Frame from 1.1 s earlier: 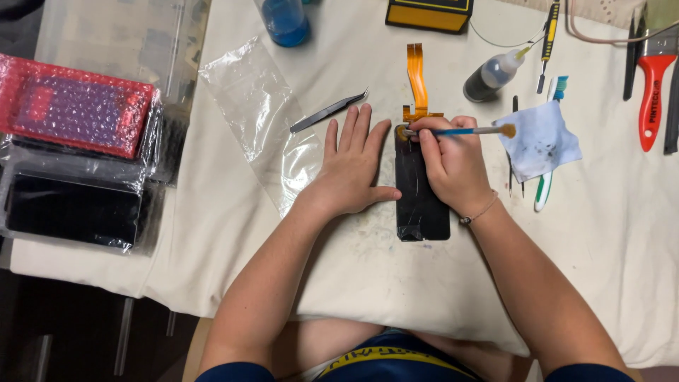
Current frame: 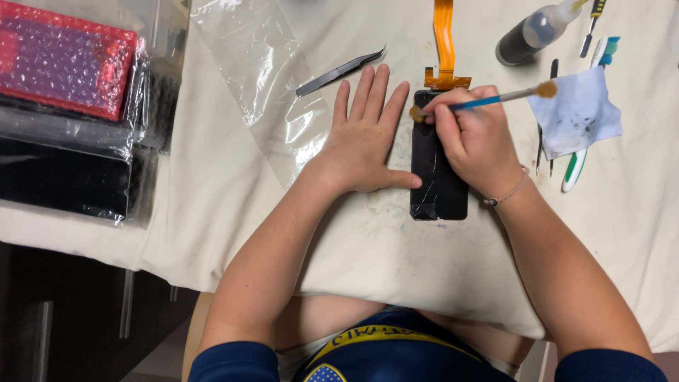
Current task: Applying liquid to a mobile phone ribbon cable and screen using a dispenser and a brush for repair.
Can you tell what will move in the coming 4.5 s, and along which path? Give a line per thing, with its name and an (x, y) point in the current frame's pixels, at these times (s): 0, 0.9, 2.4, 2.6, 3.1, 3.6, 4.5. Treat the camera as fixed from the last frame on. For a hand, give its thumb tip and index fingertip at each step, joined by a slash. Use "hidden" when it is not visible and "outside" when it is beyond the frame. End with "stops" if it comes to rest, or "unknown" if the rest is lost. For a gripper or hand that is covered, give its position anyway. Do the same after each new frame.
blue-handled double-ended brush: (483, 102) (501, 112) (538, 133) (536, 159) (510, 158) (509, 164) (484, 162)
left hand: (421, 186)/(404, 83) (417, 205)/(413, 87) (417, 205)/(413, 86) (417, 205)/(413, 86) (414, 205)/(413, 84) stops
right hand: (441, 104)/(426, 113) (455, 114)/(448, 115) (488, 142)/(476, 148) (487, 151)/(475, 150) (470, 169)/(456, 183) (469, 153)/(455, 150) (447, 173)/(436, 186)

